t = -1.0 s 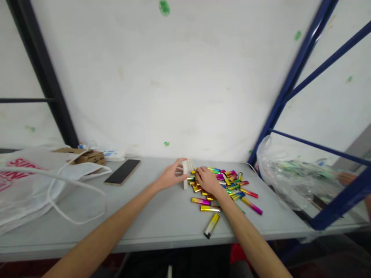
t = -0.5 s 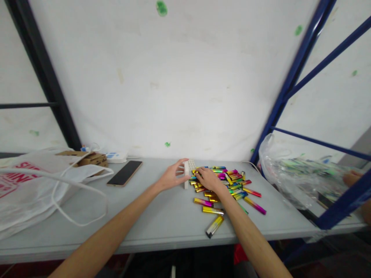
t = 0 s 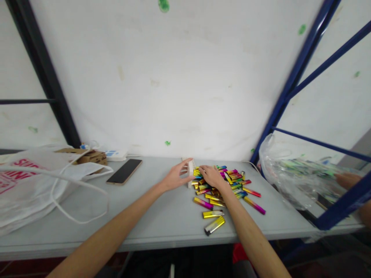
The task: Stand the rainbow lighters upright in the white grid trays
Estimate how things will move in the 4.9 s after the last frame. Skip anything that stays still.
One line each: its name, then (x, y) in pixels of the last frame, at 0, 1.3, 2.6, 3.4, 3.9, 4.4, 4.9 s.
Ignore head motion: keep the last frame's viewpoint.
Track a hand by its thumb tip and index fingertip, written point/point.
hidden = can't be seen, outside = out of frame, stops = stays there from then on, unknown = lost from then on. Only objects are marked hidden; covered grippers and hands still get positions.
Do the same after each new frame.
white grid tray: (190, 174) hidden (168, 162) stops
white grid tray: (186, 164) (186, 164) (169, 174) (171, 174) (172, 173) (174, 172) (170, 176)
red and gold lighter: hidden hidden hidden hidden hidden (238, 170) (235, 159)
right hand: (200, 169)/(198, 169) (204, 172)/(202, 171) (211, 224)/(202, 208) (210, 180)/(208, 172) (209, 177)/(206, 169) (240, 173)/(232, 169) (235, 162)/(234, 161)

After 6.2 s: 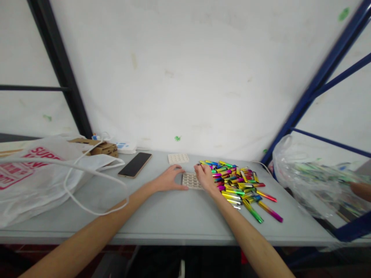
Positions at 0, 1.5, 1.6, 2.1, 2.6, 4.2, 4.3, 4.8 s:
red and gold lighter: (199, 166) (186, 169) stops
magenta and gold lighter: hidden hidden hidden (248, 175) (250, 161) (201, 164) (197, 165) (191, 168)
right hand: (194, 164)/(198, 174) (183, 172)/(186, 169) (197, 165)/(196, 163) (250, 172)/(242, 171) (249, 159)/(244, 166) (201, 158)/(196, 164) (196, 161)/(195, 164) (190, 167)/(191, 168)

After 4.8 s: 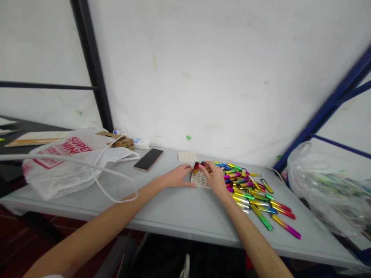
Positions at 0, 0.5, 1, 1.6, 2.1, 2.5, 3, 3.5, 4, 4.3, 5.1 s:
silver and gold lighter: hidden hidden hidden (244, 168) (240, 158) (216, 165) (213, 169) (210, 170) (204, 175) (198, 173) (194, 171)
right hand: (199, 166)/(200, 167) (192, 168)/(195, 170) (228, 163)/(227, 166) (241, 169)/(241, 166) (240, 149)/(237, 152) (213, 160)/(211, 163) (210, 162)/(218, 174) (206, 164)/(214, 175) (201, 169)/(206, 177) (197, 172)/(201, 178) (215, 170)/(214, 170)

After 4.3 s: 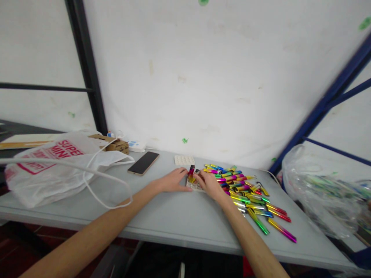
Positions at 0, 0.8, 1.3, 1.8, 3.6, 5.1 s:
magenta and gold lighter: hidden hidden (220, 180) (206, 173) (192, 177) (191, 177)
right hand: (194, 175)/(197, 181) (211, 172)/(210, 173) (219, 179)/(218, 180) (208, 164)/(206, 170) (191, 176)/(194, 178) (214, 157)/(213, 163)

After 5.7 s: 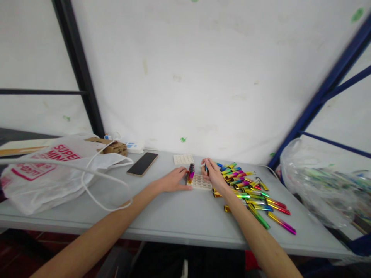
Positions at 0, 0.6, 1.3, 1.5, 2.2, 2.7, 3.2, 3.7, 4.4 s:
blue and gold lighter: (206, 168) (206, 168) (194, 177) (191, 178) stops
right hand: (204, 159)/(202, 165) (199, 164)/(202, 173) (192, 178)/(198, 183) (190, 179)/(196, 182) (199, 169)/(202, 176) (216, 173)/(216, 172) (217, 174)/(216, 173) (214, 159)/(212, 160) (209, 160)/(212, 172)

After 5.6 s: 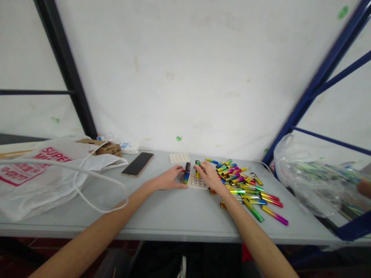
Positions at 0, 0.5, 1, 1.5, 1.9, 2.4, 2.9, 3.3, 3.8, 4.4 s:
green and gold lighter: hidden hidden hidden (209, 169) (214, 158) (210, 160) (212, 163) (210, 162) (200, 171) (194, 174)
right hand: (195, 166)/(198, 172) (190, 176)/(196, 179) (202, 166)/(200, 166) (205, 171)/(204, 170) (209, 158)/(211, 159) (210, 154)/(207, 162) (211, 157)/(213, 168) (211, 153)/(205, 164) (198, 168)/(203, 170) (191, 176)/(198, 178)

